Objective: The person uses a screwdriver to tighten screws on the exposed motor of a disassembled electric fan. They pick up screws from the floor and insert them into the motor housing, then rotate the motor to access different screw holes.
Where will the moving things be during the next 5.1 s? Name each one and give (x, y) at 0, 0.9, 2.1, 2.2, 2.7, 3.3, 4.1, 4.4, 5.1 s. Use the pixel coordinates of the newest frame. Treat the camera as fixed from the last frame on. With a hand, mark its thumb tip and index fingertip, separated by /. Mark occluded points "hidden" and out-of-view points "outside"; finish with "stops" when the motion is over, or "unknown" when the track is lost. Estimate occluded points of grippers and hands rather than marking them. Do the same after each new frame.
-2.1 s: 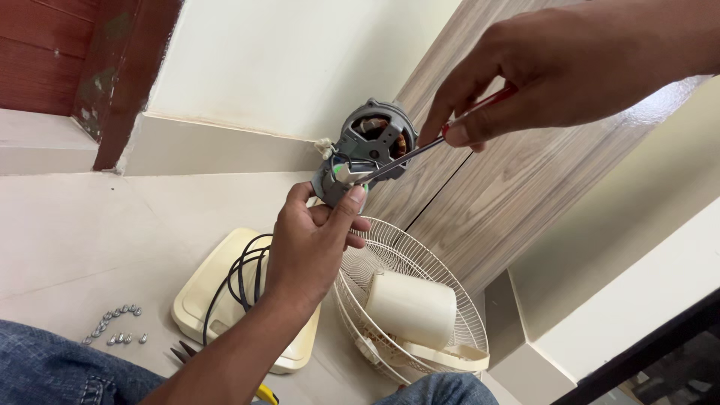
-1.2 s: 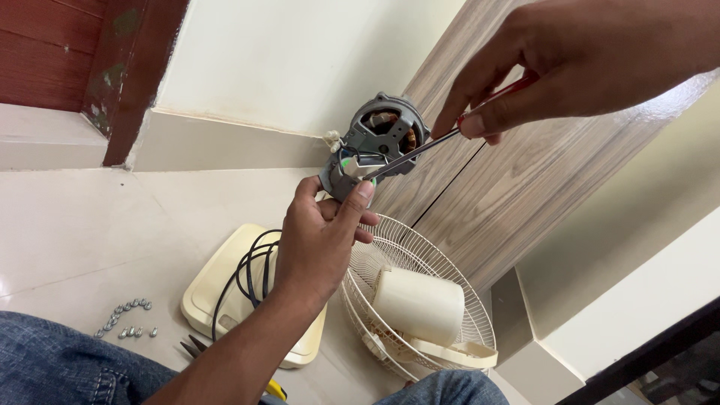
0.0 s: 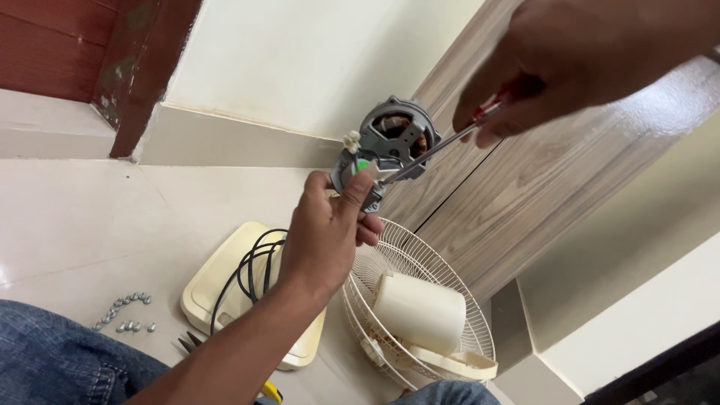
red-handled screwdriver: (472, 124) (452, 101) (579, 122) (598, 117) (495, 101) (488, 105) (513, 118) (509, 113) (516, 115)
grey fan motor: (390, 146) (396, 149) (589, 180) (596, 183) (628, 187) stops
left hand: (367, 176)/(356, 191) (356, 166)/(354, 192) (456, 179)/(456, 139) (475, 172)/(468, 147) (487, 144)/(467, 140) (488, 149)/(451, 145) (503, 153)/(487, 153) (506, 151)/(476, 149) (511, 154)/(493, 153)
right hand: (486, 141)/(470, 125) (467, 107)/(485, 87) (601, 50)/(624, 28) (612, 47)/(633, 30) (528, 143)/(496, 127) (440, 194)/(437, 176) (437, 172)/(429, 165) (448, 178)/(438, 162) (456, 169)/(439, 163)

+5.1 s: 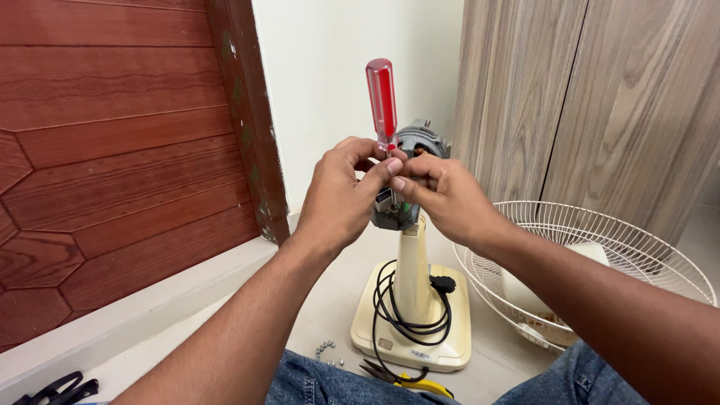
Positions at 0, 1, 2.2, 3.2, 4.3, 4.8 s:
red-handled screwdriver: (387, 135) (373, 135) (356, 141) (313, 152) (250, 265) (251, 276)
small silver screw: hidden hidden (394, 211) (409, 184) (352, 346) (333, 349)
left hand: (399, 161)/(398, 163) (389, 158)/(393, 157) (379, 153)/(373, 161) (337, 144)/(343, 161) (256, 256)/(265, 264) (253, 267)/(262, 270)
right hand: (395, 183)/(390, 183) (387, 189)/(388, 190) (397, 218)/(405, 199) (421, 199)/(406, 188) (344, 345)/(344, 344) (332, 344)/(330, 343)

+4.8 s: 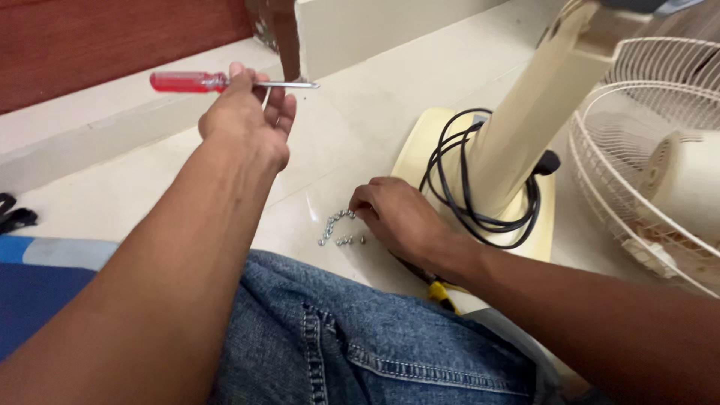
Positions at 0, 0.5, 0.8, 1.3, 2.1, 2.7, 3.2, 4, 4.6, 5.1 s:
red-handled screwdriver: (232, 82) (236, 76) (254, 76) (284, 76) (384, 81) (713, 131) outside outside outside outside
left hand: (235, 65)/(252, 74) (239, 54)/(258, 68) (255, 55)/(274, 66) (285, 58)/(304, 69) (392, 81)/(405, 85) outside/(709, 191) outside outside outside outside
right hand: (363, 213)/(359, 210) (363, 214)/(354, 203) (349, 175)/(351, 176) (357, 95)/(356, 114) (450, 174)/(433, 197) (696, 266)/(674, 183) outside outside outside outside

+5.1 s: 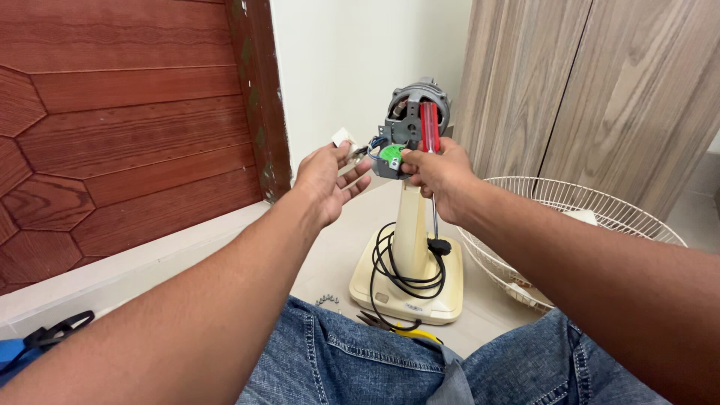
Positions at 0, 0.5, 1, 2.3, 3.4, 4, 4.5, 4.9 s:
red-handled screwdriver: (432, 166) (437, 175) (456, 205) (440, 267) (450, 255) (447, 256) (449, 257) (455, 256)
white box capacitor: (343, 141) (371, 162) stops
small grey metal bracket: hidden (415, 155) (418, 195) (325, 286) (333, 287) stops
left hand: (343, 147)/(349, 148) (352, 175)/(348, 167) (399, 193)/(401, 207) (318, 289)/(306, 284) (321, 280)/(322, 275) (325, 287)/(317, 280) (324, 287)/(308, 278) (316, 284)/(302, 274)
right hand: (405, 153)/(418, 151) (414, 157)/(420, 160) (427, 194)/(437, 194) (431, 253)/(425, 257) (445, 240)/(442, 246) (443, 239)/(441, 245) (446, 238)/(441, 245) (453, 237)/(453, 242)

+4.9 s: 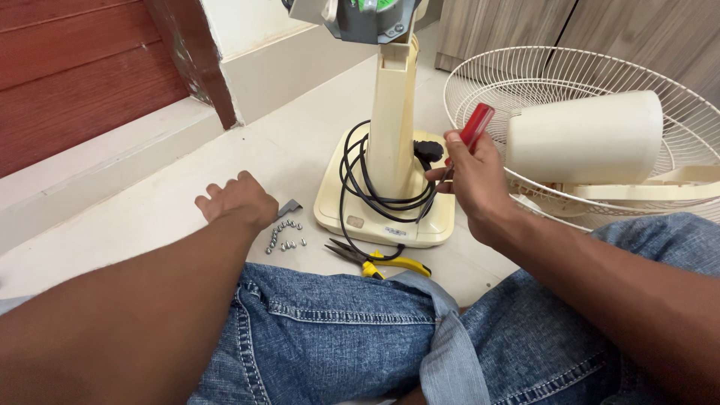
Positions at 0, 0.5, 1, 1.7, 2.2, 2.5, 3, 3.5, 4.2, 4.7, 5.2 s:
red-handled screwdriver: (453, 161) (454, 162) (475, 169) outside outside outside outside outside outside outside outside
grey fan motor: (371, 13) (371, 13) (371, 13) (371, 13) outside stops
left hand: (265, 205)/(247, 191) (273, 189)/(262, 169) (286, 170)/(279, 153) outside/(378, 12) outside/(382, 5) outside/(383, 1) outside outside outside outside outside
right hand: (453, 133)/(450, 141) (452, 135)/(446, 141) (461, 147)/(458, 155) outside unknown

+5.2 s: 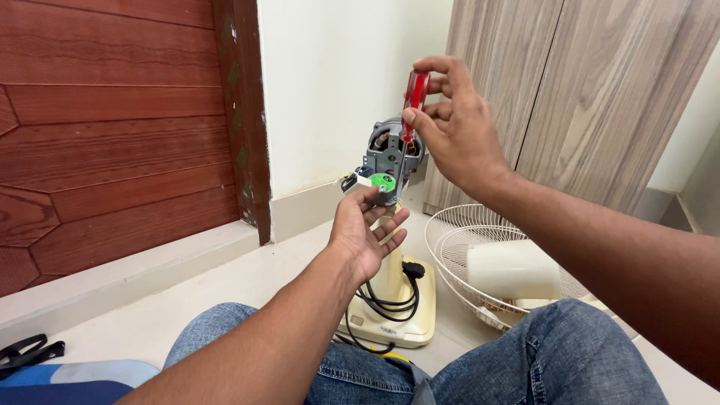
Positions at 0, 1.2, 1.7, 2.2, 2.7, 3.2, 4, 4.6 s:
red-handled screwdriver: (408, 135) (406, 131) (407, 133) (411, 128) (394, 133) (408, 114) (372, 119) (366, 124)
grey fan motor: (394, 158) (393, 158) (391, 156) (389, 154) (389, 156) (394, 152) (384, 153) (378, 157)
white box capacitor: (358, 181) (358, 181) (358, 181) (358, 181) (358, 181) (358, 181) (337, 182) (316, 191)
left hand: (373, 188)/(386, 194) (380, 179)/(385, 196) (380, 173)/(387, 193) (383, 175)/(388, 191) (376, 176)/(385, 193) (376, 179)/(381, 195) (353, 174)/(376, 192) (323, 181)/(362, 193)
right hand: (409, 113)/(424, 66) (407, 56)/(403, 71) (409, 60)/(416, 85) (413, 56)/(421, 82) (385, 61)/(388, 89) (402, 53)/(400, 60) (364, 68)/(365, 70) (362, 72)/(362, 73)

